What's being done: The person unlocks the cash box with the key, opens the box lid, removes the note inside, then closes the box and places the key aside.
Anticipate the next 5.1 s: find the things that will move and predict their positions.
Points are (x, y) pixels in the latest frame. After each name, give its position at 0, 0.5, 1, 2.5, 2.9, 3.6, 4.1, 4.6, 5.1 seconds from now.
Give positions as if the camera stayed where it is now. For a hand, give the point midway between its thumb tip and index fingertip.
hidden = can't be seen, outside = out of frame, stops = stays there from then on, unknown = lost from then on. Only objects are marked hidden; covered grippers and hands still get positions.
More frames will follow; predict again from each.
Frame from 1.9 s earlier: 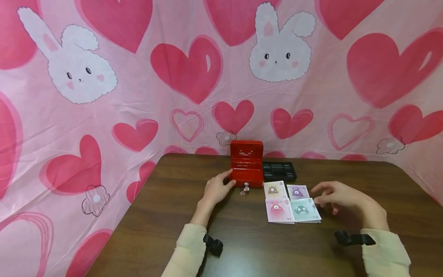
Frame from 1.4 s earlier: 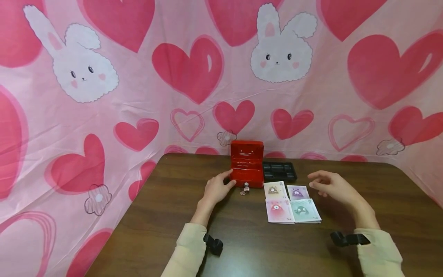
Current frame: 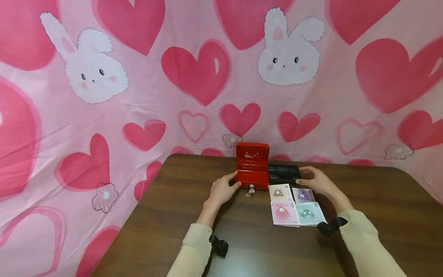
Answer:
black plastic coin tray: (284, 174) (284, 174) (285, 175) (285, 173) (279, 173) (260, 173) (254, 172) stops
right hand: (299, 176) (294, 178) (294, 180) (295, 181) (288, 180) (270, 178) (264, 176) stops

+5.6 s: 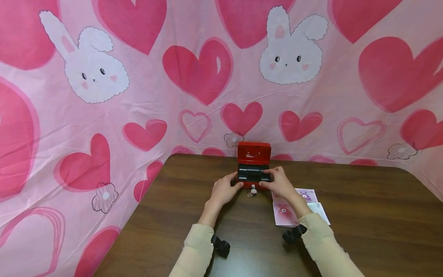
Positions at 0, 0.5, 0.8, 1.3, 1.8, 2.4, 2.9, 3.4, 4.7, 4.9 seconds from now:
red metal cash box: (254, 161) (254, 161) (254, 161) (254, 161) (254, 161) (254, 161) (254, 161) (256, 162) (255, 171) (255, 172)
left hand: (240, 178) (240, 177) (240, 177) (240, 177) (241, 178) (239, 174) (240, 160) (243, 151) (240, 169) (241, 172)
right hand: (263, 178) (265, 178) (265, 179) (265, 179) (267, 178) (272, 171) (275, 162) (272, 153) (271, 170) (270, 173)

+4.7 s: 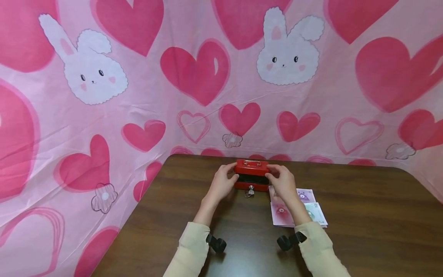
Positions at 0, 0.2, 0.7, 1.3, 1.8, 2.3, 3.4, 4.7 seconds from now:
left hand: (238, 169) (239, 172) (240, 177) stops
right hand: (268, 170) (268, 173) (267, 177) (267, 180) (263, 181) (252, 198) stops

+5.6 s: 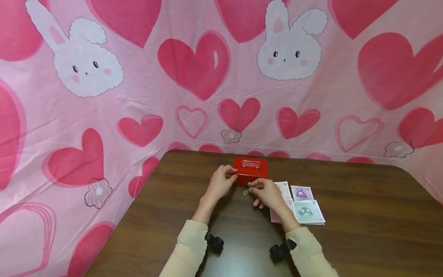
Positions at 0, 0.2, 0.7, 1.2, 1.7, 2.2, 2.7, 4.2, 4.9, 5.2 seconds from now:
small keys on a ring: (248, 190) (247, 190) (247, 191) (247, 191) (247, 191) (247, 191) (245, 192) (247, 208) stops
right hand: (249, 190) (250, 190) (249, 188) (249, 189) (249, 189) (249, 189) (247, 190) (248, 210) (249, 210) (252, 201)

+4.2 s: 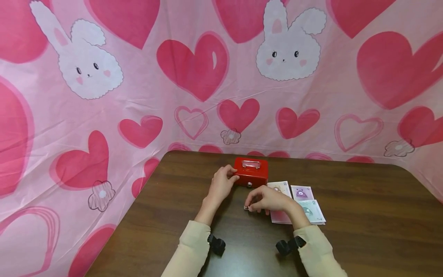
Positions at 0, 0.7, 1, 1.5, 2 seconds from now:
right hand: (248, 210) (250, 210) (252, 201) (261, 182) (265, 177)

